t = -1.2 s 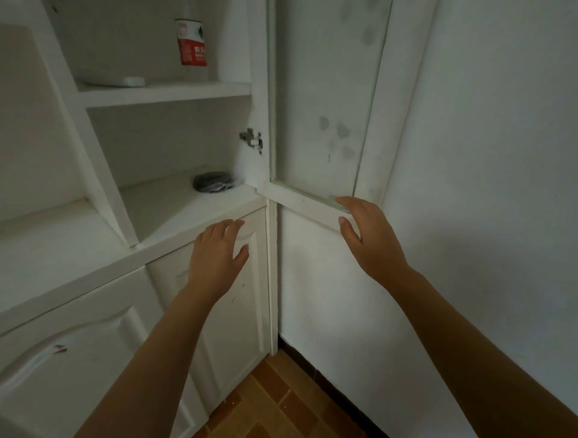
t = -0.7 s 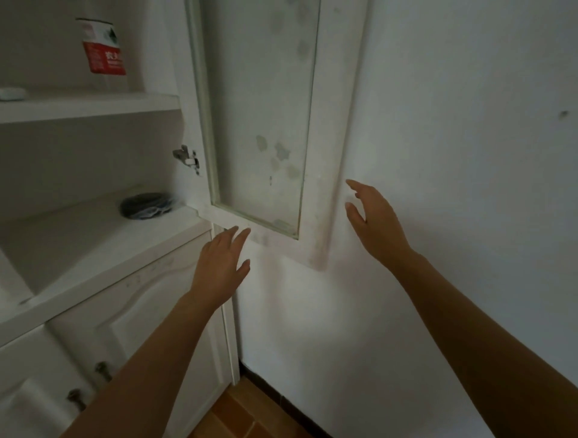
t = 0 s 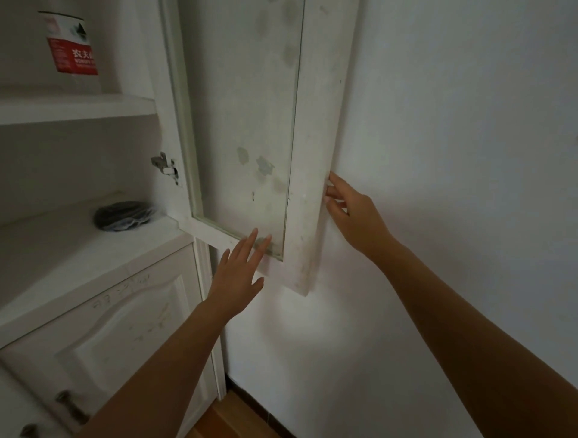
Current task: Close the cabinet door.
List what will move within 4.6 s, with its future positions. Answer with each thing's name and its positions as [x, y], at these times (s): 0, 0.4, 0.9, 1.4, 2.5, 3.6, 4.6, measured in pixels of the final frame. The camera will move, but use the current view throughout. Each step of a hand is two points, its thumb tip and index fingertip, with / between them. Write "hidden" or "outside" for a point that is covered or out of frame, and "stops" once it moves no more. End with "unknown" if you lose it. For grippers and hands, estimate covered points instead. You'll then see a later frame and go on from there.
white-framed glass cabinet door: [248, 131] [245, 134] [217, 147] [175, 148] [43, 128] [24, 120] [18, 112]
left hand: [266, 275]/[264, 232] [264, 284]/[259, 240] [230, 297]/[225, 263] [218, 334]/[184, 281] [11, 338]/outside outside outside
right hand: [325, 194]/[323, 167] [322, 195]/[316, 172] [281, 211]/[264, 191] [212, 225]/[196, 197] [75, 252]/[41, 201] [39, 240]/[12, 187] [44, 256]/[31, 213]

